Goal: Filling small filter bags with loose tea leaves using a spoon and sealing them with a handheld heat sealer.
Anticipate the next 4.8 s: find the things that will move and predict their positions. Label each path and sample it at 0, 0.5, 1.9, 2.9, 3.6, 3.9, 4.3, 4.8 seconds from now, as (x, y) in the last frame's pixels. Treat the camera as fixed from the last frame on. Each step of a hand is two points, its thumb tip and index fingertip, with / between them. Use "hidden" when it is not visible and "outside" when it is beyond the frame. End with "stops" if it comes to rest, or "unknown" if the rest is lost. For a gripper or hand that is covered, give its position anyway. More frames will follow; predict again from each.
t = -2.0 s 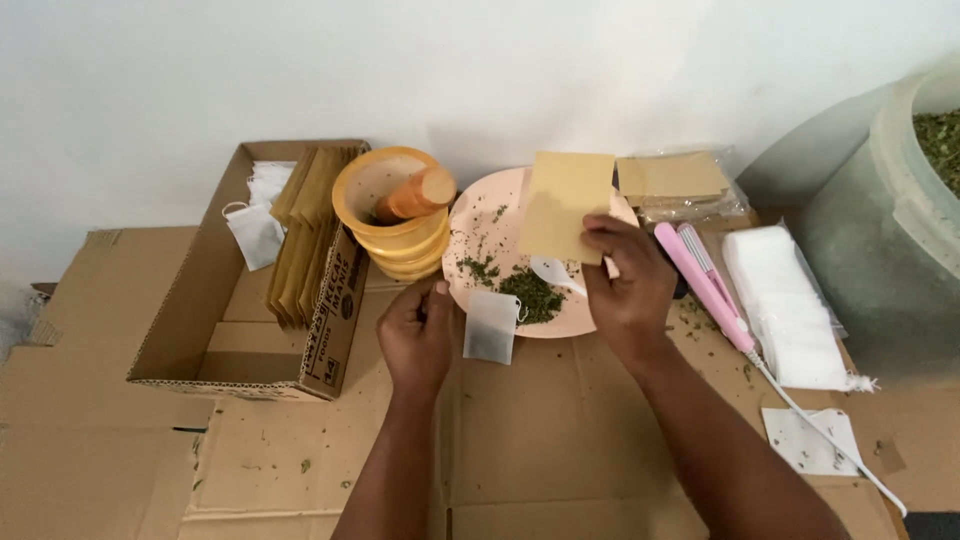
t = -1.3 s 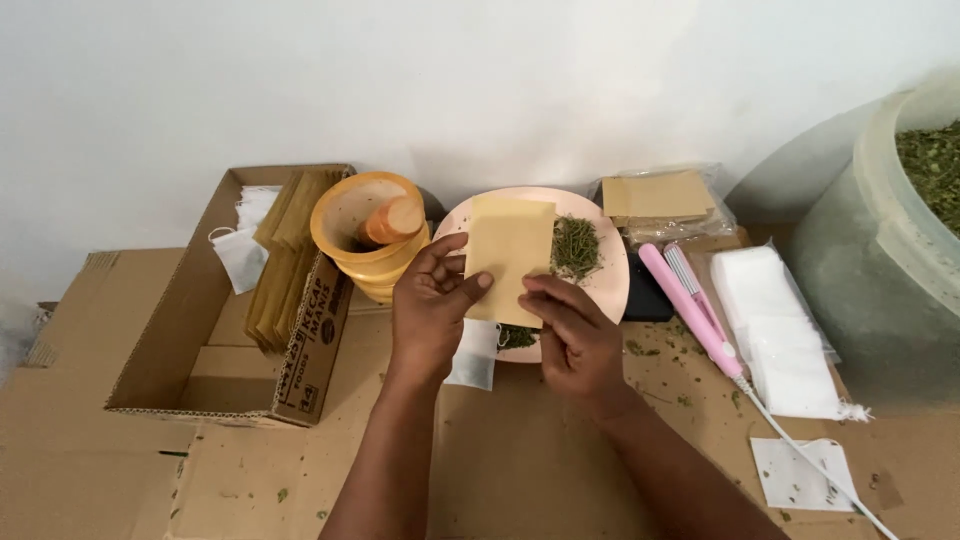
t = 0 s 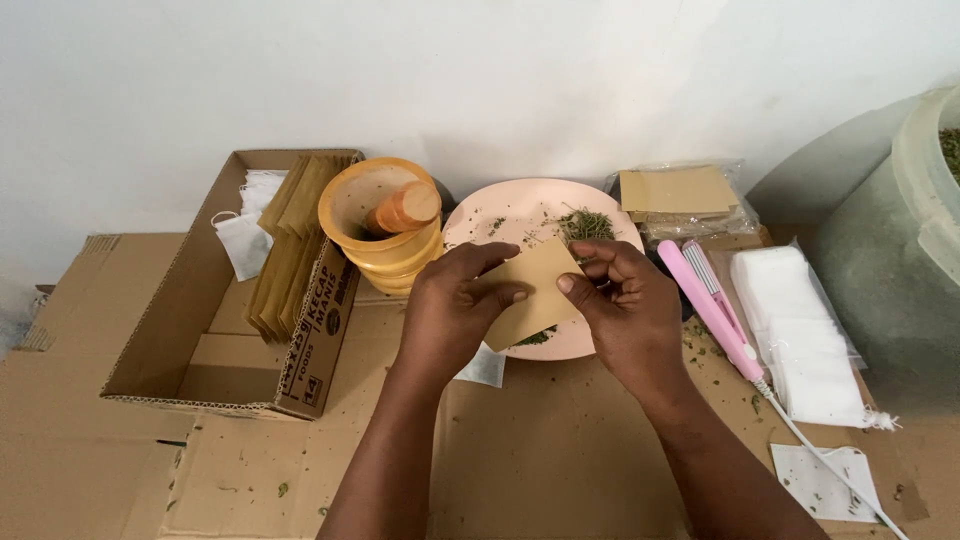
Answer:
brown kraft paper pouch: (528, 293) (528, 290) (534, 273) (529, 266) (533, 272) (539, 271) (550, 276) (550, 278)
left hand: (528, 292)/(514, 248) (524, 308)/(508, 251) (533, 292)/(497, 220) (521, 285)/(491, 223) (525, 283)/(497, 223) (556, 314)/(523, 225) (565, 328)/(546, 233) (557, 328)/(546, 233)
right hand: (564, 278)/(579, 246) (565, 272)/(582, 244) (576, 273)/(606, 247) (594, 260)/(583, 248) (581, 271)/(598, 236) (577, 270)/(596, 246) (571, 276)/(585, 257) (585, 274)/(583, 257)

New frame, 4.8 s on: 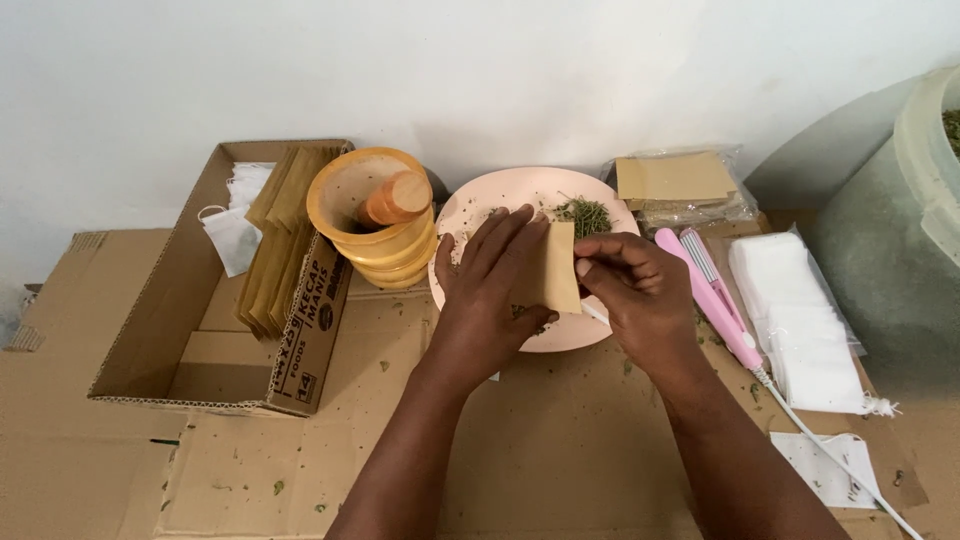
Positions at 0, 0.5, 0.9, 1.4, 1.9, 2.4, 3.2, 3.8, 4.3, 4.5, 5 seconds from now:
left hand: (554, 320)/(541, 223) (554, 321)/(551, 225) (551, 323)/(551, 232) (556, 330)/(556, 239) (555, 318)/(555, 245) (501, 280)/(527, 249) (503, 276)/(520, 247) (500, 277)/(520, 248) (510, 274)/(518, 262) (511, 274)/(519, 263) (489, 267)/(500, 248)
right hand: (582, 264)/(580, 247) (584, 264)/(570, 255) (573, 268)/(560, 258) (580, 273)/(563, 264) (577, 285)/(565, 265) (575, 262)/(596, 267) (576, 259)/(583, 255) (564, 272)/(574, 263) (560, 278)/(563, 268) (553, 287)/(551, 262) (571, 281)/(564, 255)

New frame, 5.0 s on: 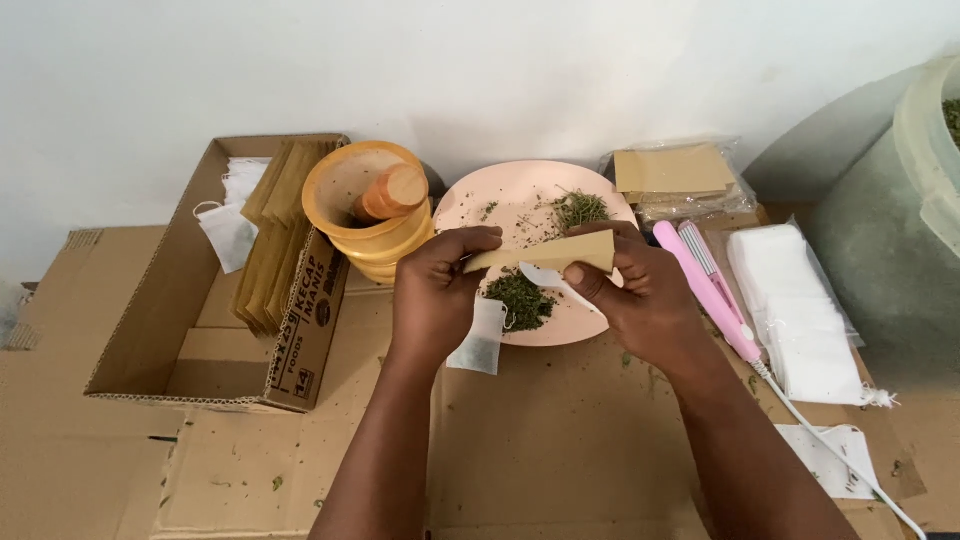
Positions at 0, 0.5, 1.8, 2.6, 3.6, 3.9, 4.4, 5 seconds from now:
brown kraft paper pouch: (543, 253) (543, 245) (510, 256) (497, 253) (485, 268) (460, 292) (424, 309) (434, 307)
filled white drawstring tea bag: (480, 337) (480, 337) (480, 337) (480, 337) (480, 337) (484, 360) (500, 343) (551, 298)
left hand: (485, 261)/(496, 242) (476, 240)/(491, 207) (498, 250)/(473, 206) (481, 249)/(461, 205) (456, 266)/(449, 216) (429, 296)/(424, 240) (394, 313)/(389, 260) (406, 308)/(403, 261)
right hand: (568, 275)/(561, 248) (566, 277)/(557, 251) (543, 298)/(525, 268) (554, 289)/(543, 272) (497, 323)/(498, 295) (478, 336)/(482, 315) (503, 318)/(494, 303) (572, 301)/(547, 270)

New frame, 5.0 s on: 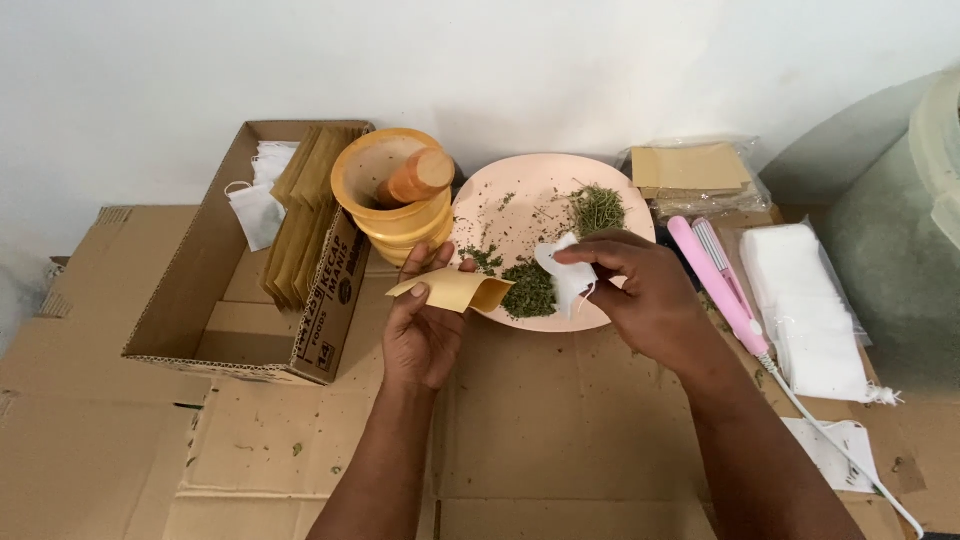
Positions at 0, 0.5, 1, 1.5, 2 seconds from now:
filled white drawstring tea bag: (569, 278) (554, 282) (536, 269) (527, 278) (518, 284)
left hand: (425, 288)/(423, 244) (427, 289)/(430, 250) (434, 293)/(439, 256) (429, 288)/(449, 257) (434, 284)/(453, 257)
right hand: (586, 286)/(563, 255) (580, 258)/(574, 251) (570, 258)/(571, 254) (556, 267)/(553, 254) (544, 295)/(543, 283)

